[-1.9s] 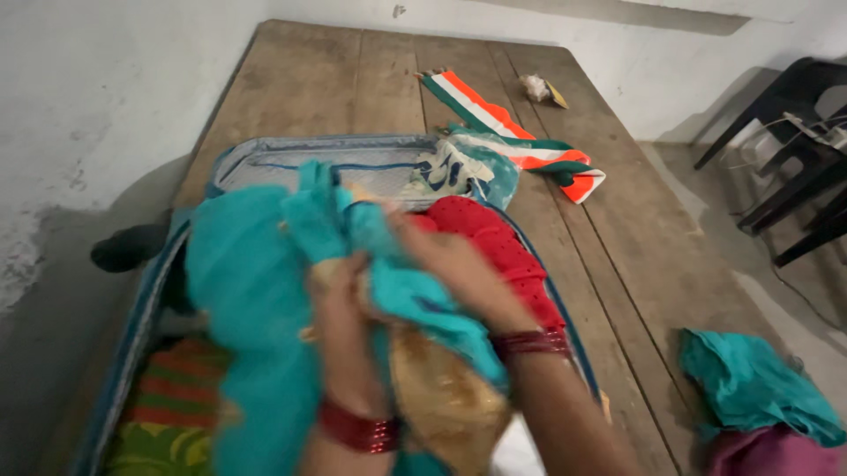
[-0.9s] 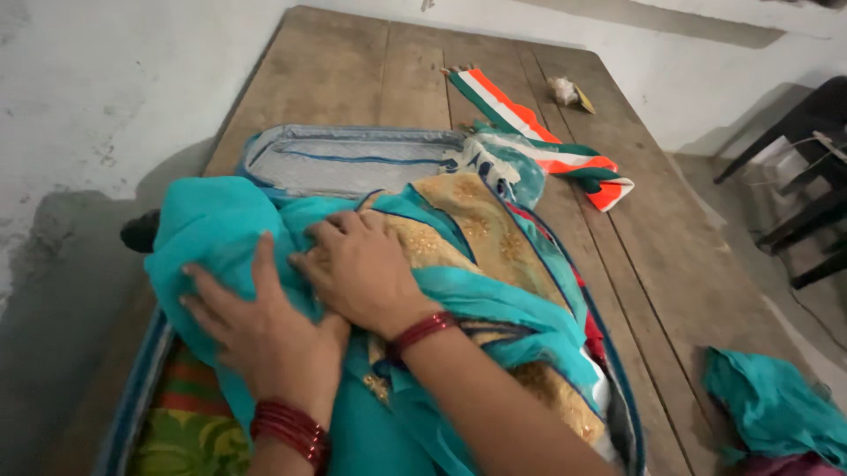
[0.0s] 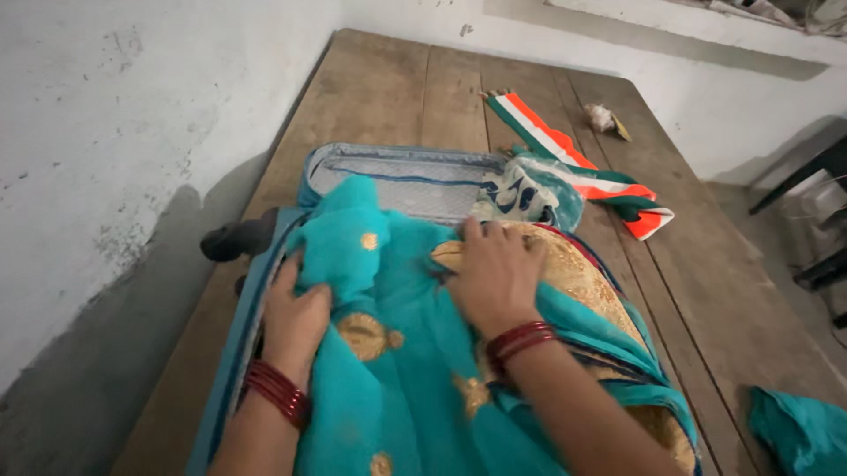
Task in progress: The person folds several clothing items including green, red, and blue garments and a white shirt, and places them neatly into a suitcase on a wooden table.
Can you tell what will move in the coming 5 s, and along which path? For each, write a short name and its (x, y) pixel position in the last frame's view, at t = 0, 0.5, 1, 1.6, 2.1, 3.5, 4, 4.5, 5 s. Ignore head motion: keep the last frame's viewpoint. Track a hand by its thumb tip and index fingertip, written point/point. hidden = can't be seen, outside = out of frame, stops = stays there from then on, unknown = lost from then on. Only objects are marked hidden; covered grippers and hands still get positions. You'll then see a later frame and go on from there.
teal saree with gold border: (450, 344) (449, 344) (455, 344) (464, 334) (465, 336) (459, 344) (458, 341) (458, 343) (461, 358)
left hand: (322, 286)/(305, 241) (336, 277)/(292, 242) (324, 314)/(289, 284) (301, 308)/(286, 298) (308, 319)/(278, 299) (295, 294)/(319, 302) (312, 337)/(285, 319) (385, 288)/(345, 262) (355, 274)/(330, 268)
right hand: (442, 278)/(471, 237) (324, 268)/(312, 227) (291, 290)/(291, 260) (272, 272)/(275, 247) (294, 297)/(295, 252) (330, 313)/(320, 253) (305, 346)/(289, 294) (305, 351)/(289, 302) (308, 452)/(266, 398)

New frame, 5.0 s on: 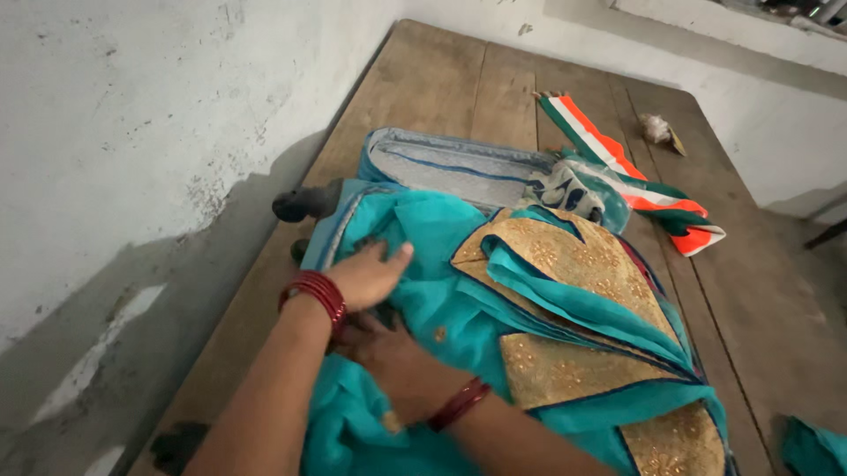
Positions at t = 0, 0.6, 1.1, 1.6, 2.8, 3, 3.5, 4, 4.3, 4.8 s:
teal saree with gold border: (503, 337) (500, 330) (494, 338) (487, 331) (485, 339) (473, 338) (490, 350) (475, 339) (489, 349) (485, 325)
left hand: (411, 247)/(383, 240) (409, 264)/(384, 239) (396, 250)/(384, 245) (398, 263)/(380, 239) (420, 292)/(378, 236) (418, 306)/(382, 249) (455, 346)/(437, 269) (472, 335)/(452, 286) (475, 342)/(450, 277) (493, 347)/(468, 277)
right hand: (357, 402)/(323, 348) (337, 351)/(321, 312) (320, 447)/(296, 407) (277, 427)/(288, 342) outside/(386, 475) outside/(372, 453) outside/(452, 448) (485, 447)/(483, 418) (530, 349)/(565, 295) (531, 291)/(567, 246)

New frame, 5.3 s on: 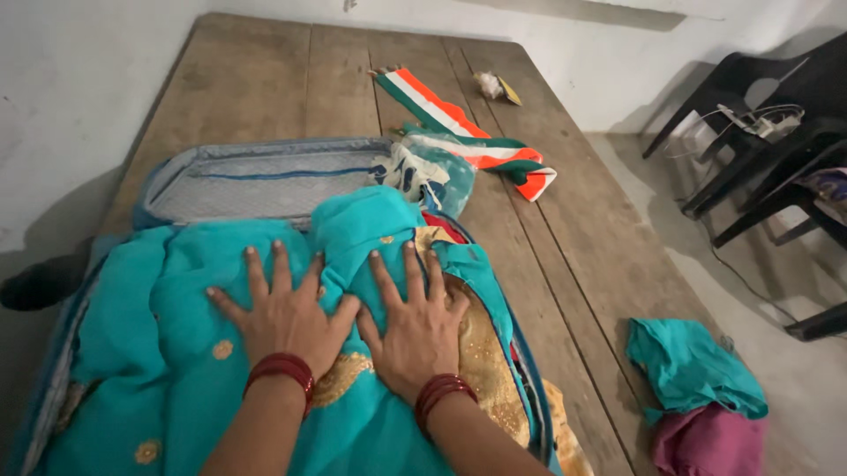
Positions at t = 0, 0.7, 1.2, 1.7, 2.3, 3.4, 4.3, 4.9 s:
teal saree with gold border: (304, 344) (305, 337) (300, 320) (303, 326) (303, 327) (301, 315) (293, 338) (294, 364)
left hand: (351, 300)/(314, 259) (351, 303)/(316, 273) (379, 260)/(365, 233) (365, 267)/(352, 256) (339, 256)/(312, 260) (307, 262)/(288, 246) (278, 260)/(270, 259) (246, 273)/(214, 278)
right hand: (357, 312)/(376, 253) (375, 256)/(400, 218) (393, 259)/(388, 254) (385, 247)/(384, 235) (384, 239)/(388, 237) (354, 251)/(368, 257) (283, 271)/(284, 256) (288, 267)/(287, 251)

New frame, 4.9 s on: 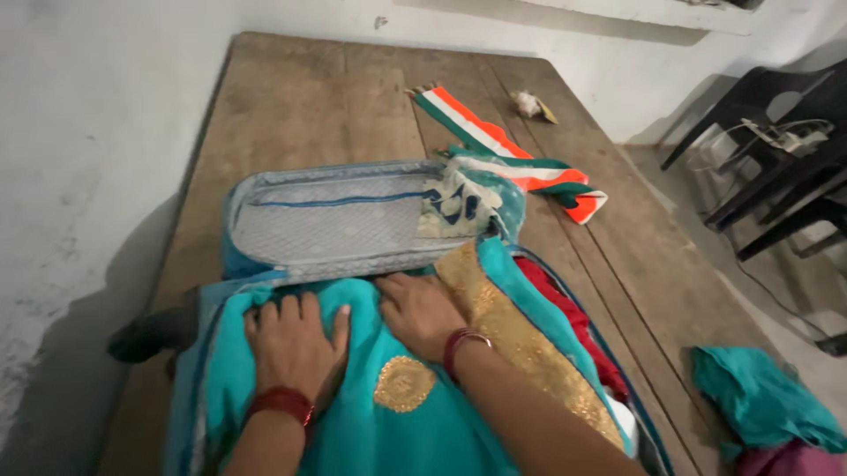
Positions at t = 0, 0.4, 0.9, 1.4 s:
teal saree with gold border: (397, 403) (406, 408) (405, 405) (412, 411)
left hand: (342, 310)/(308, 315) (315, 329)/(308, 296) (305, 340)/(278, 294) (305, 305)/(265, 312)
right hand: (384, 302)/(376, 284) (319, 300)/(313, 279) (336, 309)/(324, 287) (338, 310)/(325, 287)

